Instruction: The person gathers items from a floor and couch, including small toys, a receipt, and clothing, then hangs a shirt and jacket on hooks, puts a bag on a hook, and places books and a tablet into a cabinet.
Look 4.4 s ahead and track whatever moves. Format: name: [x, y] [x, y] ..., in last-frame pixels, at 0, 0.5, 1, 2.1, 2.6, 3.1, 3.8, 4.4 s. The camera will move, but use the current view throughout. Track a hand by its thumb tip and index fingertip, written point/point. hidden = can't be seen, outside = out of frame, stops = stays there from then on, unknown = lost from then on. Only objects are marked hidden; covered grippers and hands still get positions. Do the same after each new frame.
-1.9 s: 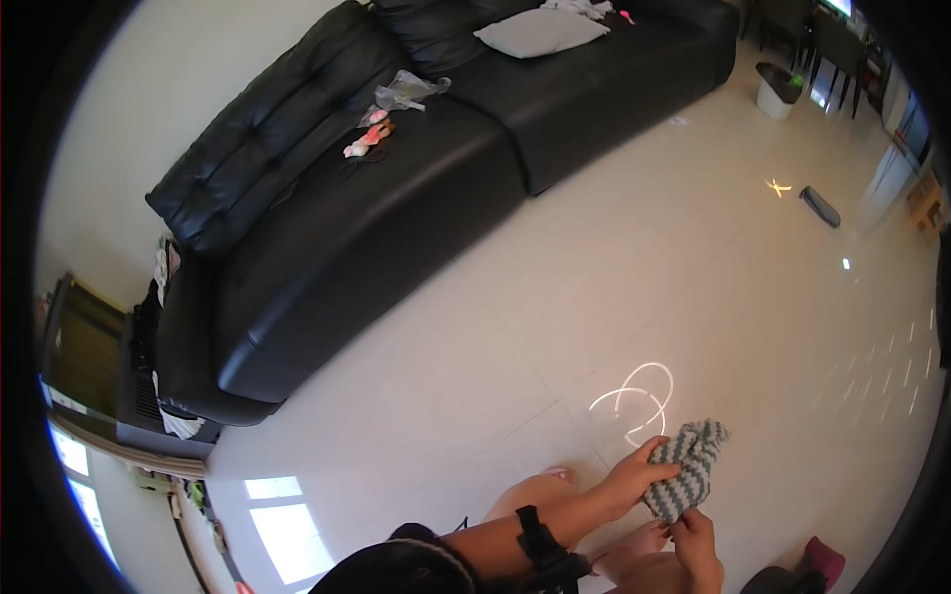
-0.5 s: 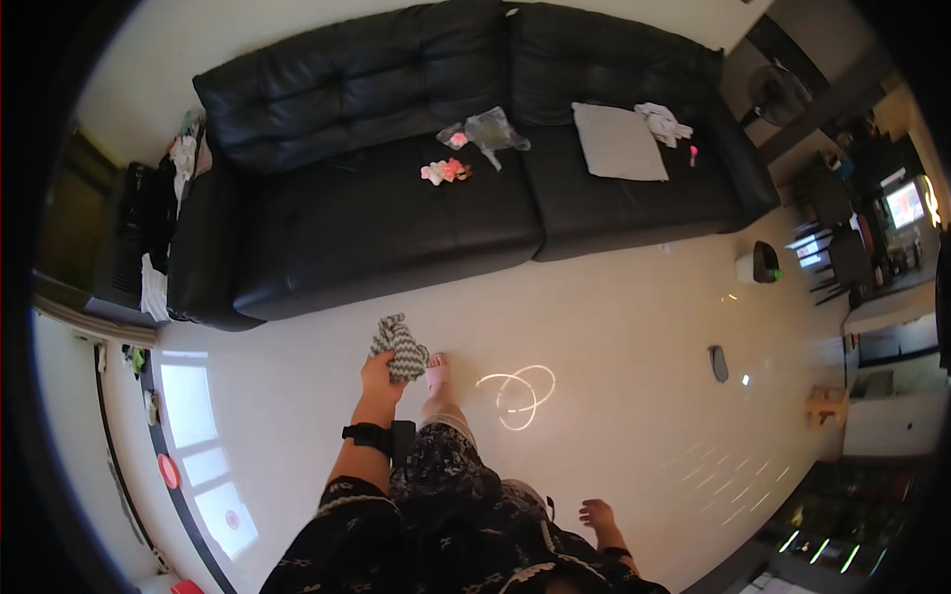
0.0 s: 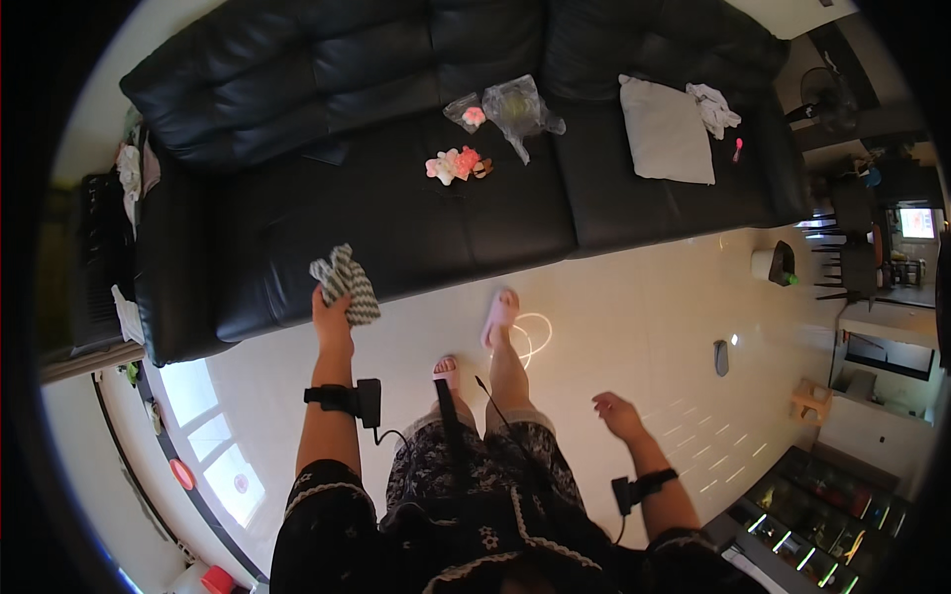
grey and white striped cloth: [348, 282] [366, 226] stops
white and pink plush toy: [443, 165] [443, 165] [443, 165] [441, 170] [419, 191] [428, 169] [439, 186] [431, 190]
coral pink toy: [467, 160] [467, 160] [463, 168] [503, 161] [464, 119] [454, 183] [448, 203] [443, 208]
small tan and brown toy: [483, 168] [483, 168] hidden [500, 180] [464, 135] [475, 189] [479, 207] [468, 165]
pink flower plush in clear wrapper: [470, 114] [470, 114] [470, 114] [470, 114] [457, 111] [448, 163] [458, 183] [455, 190]
black beaded strap: hidden hidden [445, 221] [418, 161] hidden hidden [427, 186] [416, 196]
left hand: [346, 295]/[329, 278] [375, 277]/[365, 271] [452, 218]/[449, 234] [440, 187]/[420, 184] [417, 203]/[417, 200] [436, 181]/[438, 182] [448, 193]/[446, 200] [439, 195]/[444, 196]
right hand: [599, 406]/[597, 400] [768, 205]/[763, 201] [465, 186]/[461, 157] [495, 163]/[499, 167] [461, 120]/[462, 122] [457, 194]/[455, 187] [452, 211]/[458, 204] [480, 153]/[472, 162]

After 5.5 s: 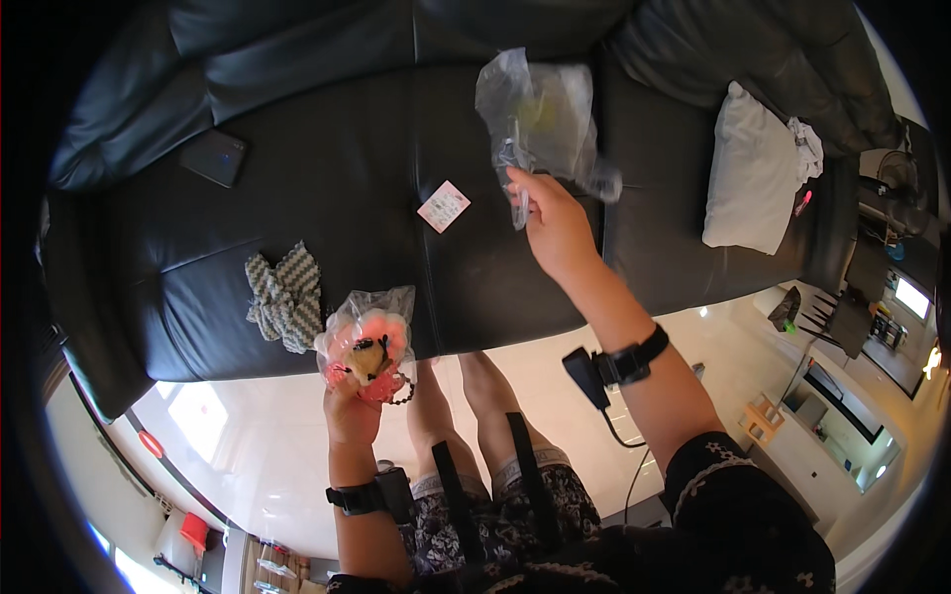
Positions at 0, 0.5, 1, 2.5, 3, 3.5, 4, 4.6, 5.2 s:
white and pink plush toy: [339, 330] [359, 486] outside [337, 434] [381, 448] [426, 461] hidden hidden hidden
coral pink toy: [374, 385] [363, 534] outside [371, 474] [430, 482] [459, 469] hidden hidden hidden
small tan and brown toy: [366, 359] [428, 535] outside hidden hidden hidden hidden hidden hidden
pink flower plush in clear wrapper: [379, 327] [435, 491] outside [382, 453] hidden hidden hidden hidden hidden
clear smiley-face plastic bag: [541, 123] [530, 271] outside [476, 547] [441, 497] [464, 486] [435, 461] [387, 468] outside
pink handwritten paper note: [443, 206] [443, 206] [443, 206] [443, 206] [443, 206] [443, 206] [443, 206] [465, 211] outside
black beaded strap: [398, 389] [305, 454] outside hidden hidden hidden [417, 458] [388, 393] hidden
left hand: [347, 379]/[364, 327] [401, 576]/[413, 474] outside [365, 461]/[379, 432] [380, 420]/[367, 380] [390, 458]/[388, 439] [437, 513]/[431, 513] [422, 518]/[417, 514] outside
right hand: [536, 208]/[516, 172] [587, 293]/[600, 287] outside outside outside/[454, 575] [558, 543]/[527, 526] [528, 290]/[520, 267] [480, 215]/[479, 214] outside

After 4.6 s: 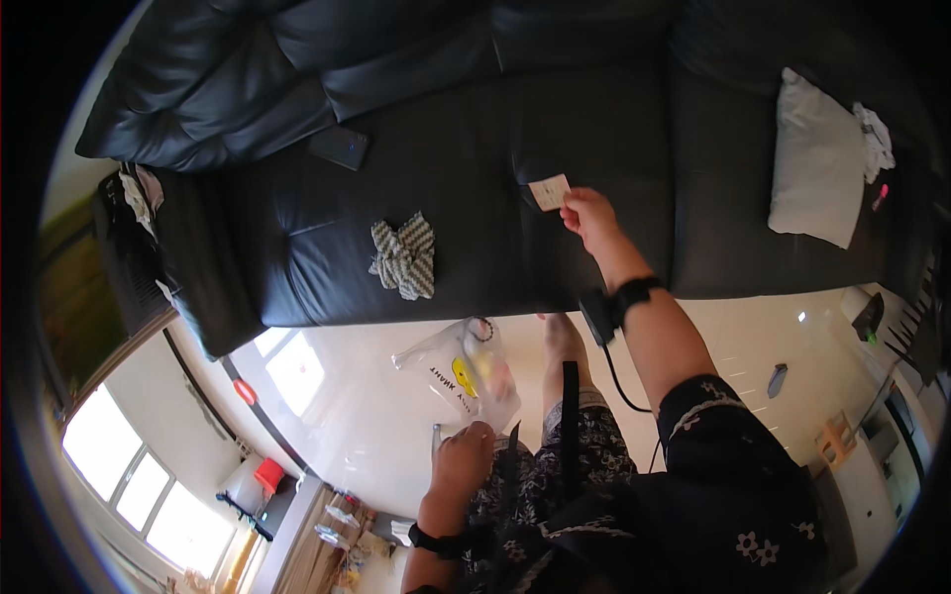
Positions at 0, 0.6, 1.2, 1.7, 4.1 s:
clear smiley-face plastic bag: [467, 374] [419, 443] outside outside outside
pink handwritten paper note: [550, 192] [517, 565] outside outside outside
left hand: [488, 435]/[485, 432] [499, 500]/[500, 480] outside outside outside
right hand: [565, 195]/[564, 194] [532, 511]/[531, 503] outside outside outside

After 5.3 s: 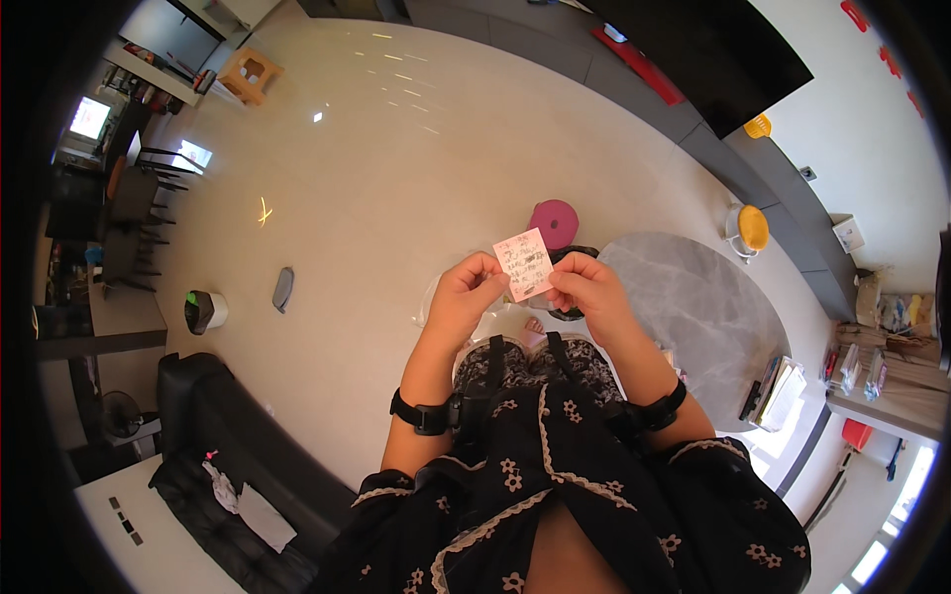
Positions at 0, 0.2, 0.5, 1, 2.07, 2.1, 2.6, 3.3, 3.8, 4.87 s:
clear smiley-face plastic bag: [435, 301] [509, 316] [521, 317] [533, 306] [535, 303] [535, 303] [533, 307] stops
pink handwritten paper note: [525, 264] [528, 264] [537, 259] [554, 248] [548, 250] [548, 250] [546, 253] [541, 253] [545, 253] [548, 248]
left hand: [505, 277]/[503, 279] [510, 281]/[510, 282] [520, 280]/[520, 280] [532, 263]/[530, 267] [525, 265]/[525, 270] [525, 265]/[525, 270] [523, 268]/[524, 273] [516, 269]/[516, 272] [521, 269]/[520, 273] [524, 262]/[525, 267]
right hand: [554, 274]/[555, 279] [559, 275]/[558, 278] [566, 272]/[564, 276] [582, 268]/[577, 272] [585, 269]/[576, 275] [584, 270]/[576, 276] [576, 277]/[572, 280] [572, 277]/[567, 279] [576, 280]/[573, 282] [579, 274]/[575, 274]

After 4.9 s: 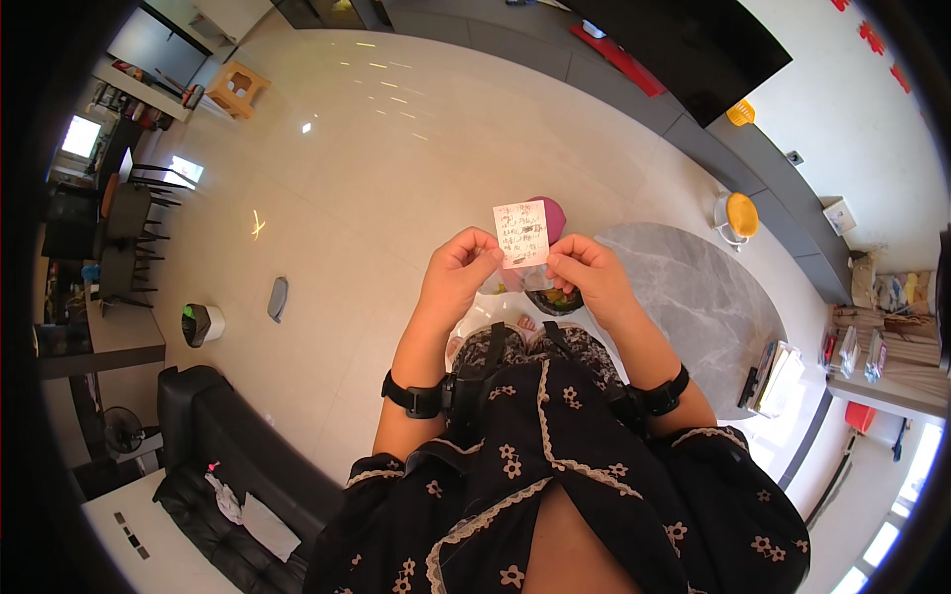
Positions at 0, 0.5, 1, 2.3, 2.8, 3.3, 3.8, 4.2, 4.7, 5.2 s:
pink handwritten paper note: [522, 235] [520, 236] [517, 240] [514, 243] [515, 239] [519, 239] [520, 244] [514, 250] stops

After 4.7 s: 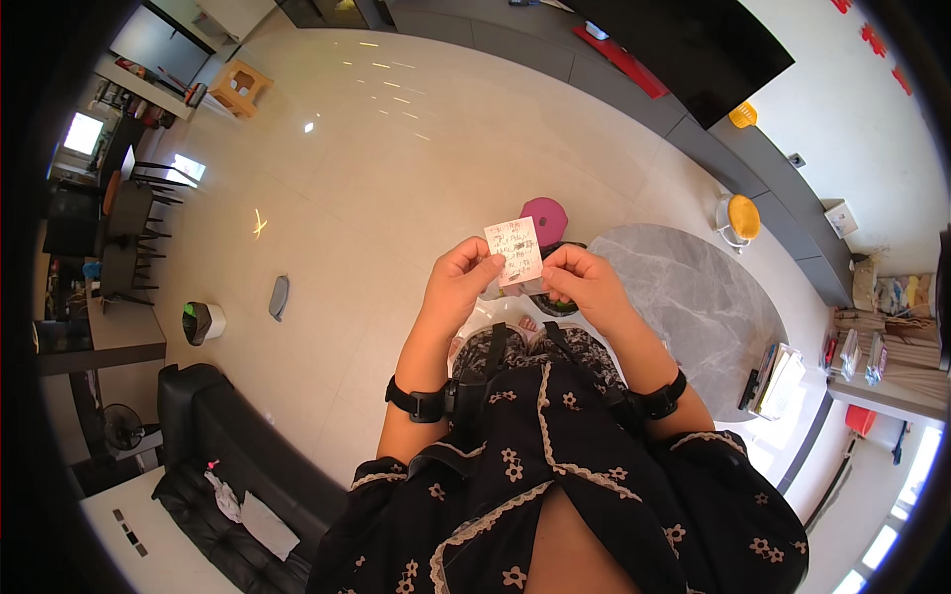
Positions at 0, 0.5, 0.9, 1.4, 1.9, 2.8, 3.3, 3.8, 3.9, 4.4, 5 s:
white and pink plush toy: hidden hidden hidden hidden hidden [507, 289] [590, 264] [630, 285] [628, 296] [614, 273] [582, 175]
clear smiley-face plastic bag: [506, 301] [505, 300] [502, 304] [506, 307] [508, 316] [518, 284] [596, 266] [639, 302] [639, 312] [623, 284] [579, 179]
pink handwritten paper note: [513, 251] [516, 250] [527, 252] [533, 256] [551, 264] [512, 248] [514, 266] [548, 297] [555, 295] hidden hidden
black beaded strap: hidden hidden hidden hidden hidden [513, 288] [596, 273] [622, 284] [622, 294] [607, 272] [568, 168]
right hand: [547, 271]/[544, 273] [549, 270]/[540, 267] [524, 286]/[515, 279] [526, 290]/[518, 287] [515, 308]/[516, 313] [550, 285]/[541, 288] [625, 302]/[620, 302] [672, 359]/[673, 354] [667, 367]/[669, 362] [643, 335]/[640, 331] [607, 223]/[601, 220]

